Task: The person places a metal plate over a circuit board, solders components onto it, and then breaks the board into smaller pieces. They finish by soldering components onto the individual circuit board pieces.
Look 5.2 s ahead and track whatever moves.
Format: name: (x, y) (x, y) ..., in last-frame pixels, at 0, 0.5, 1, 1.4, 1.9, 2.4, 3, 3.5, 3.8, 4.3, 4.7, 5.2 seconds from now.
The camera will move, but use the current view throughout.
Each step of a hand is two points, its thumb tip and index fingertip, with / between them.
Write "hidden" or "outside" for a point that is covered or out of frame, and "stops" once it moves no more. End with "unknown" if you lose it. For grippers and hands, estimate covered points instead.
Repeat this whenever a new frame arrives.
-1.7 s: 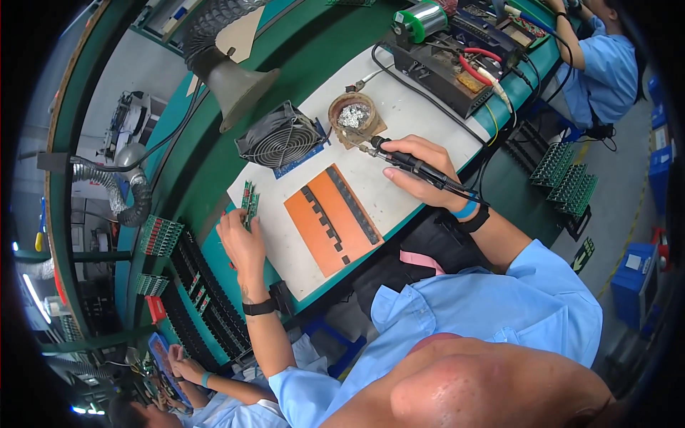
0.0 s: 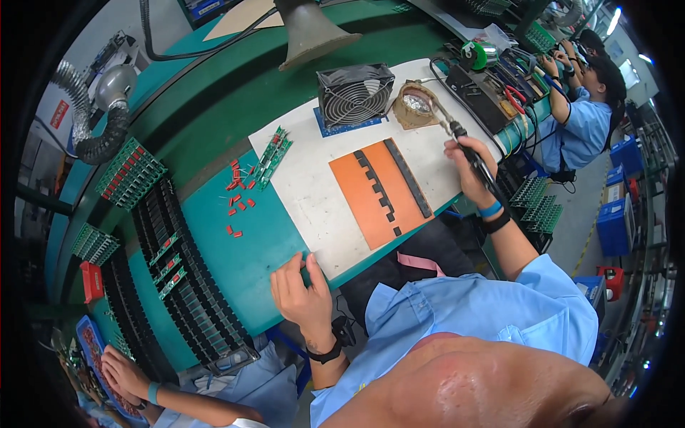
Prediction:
black soldering iron with solder feeder: (467, 151) (437, 200) (454, 173) (455, 146) (454, 148) (453, 144) (455, 159) (452, 180) (443, 203) (440, 204) (438, 204) (441, 197)
narrow green circuit board: (172, 282) (172, 282) (172, 282) (169, 284) (164, 272) (237, 236) (347, 196) (349, 204) (353, 203) stops
left hand: (307, 255)/(298, 253) (310, 255)/(301, 253) (290, 258)/(271, 253) (166, 287)/(157, 276) (162, 283)/(162, 281) (241, 247)/(231, 240) (344, 197)/(351, 185) (346, 204)/(352, 192) (351, 201)/(356, 189) (355, 203)/(359, 191) stops
right hand: (450, 155)/(456, 137) (416, 233)/(424, 193) (430, 194)/(438, 160) (438, 165)/(445, 137) (441, 168)/(445, 139) (441, 159)/(444, 134) (444, 166)/(444, 142) (451, 194)/(447, 167) (445, 222)/(439, 198) (442, 221)/(435, 200) (441, 222)/(434, 200) (442, 215)/(434, 195)

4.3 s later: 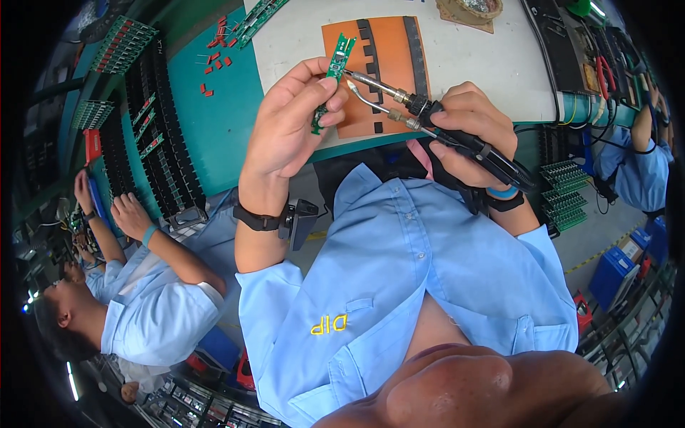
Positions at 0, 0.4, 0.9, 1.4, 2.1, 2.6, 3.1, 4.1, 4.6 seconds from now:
black soldering iron with solder feeder: (441, 123) (439, 122) (446, 116) (439, 121) (444, 110) (441, 111) (474, 85) (514, 81) (511, 78)
narrow green circuit board: (333, 81) (335, 79) (333, 75) (336, 75) (335, 77) (332, 77) (330, 77) (270, 11) (270, 11)
right hand: (437, 144)/(432, 116) (436, 145)/(433, 115) (441, 138)/(435, 109) (437, 140)/(432, 113) (441, 131)/(439, 103) (440, 132)/(438, 104) (468, 103)/(475, 71) (494, 76)/(508, 52) (488, 79)/(502, 55)

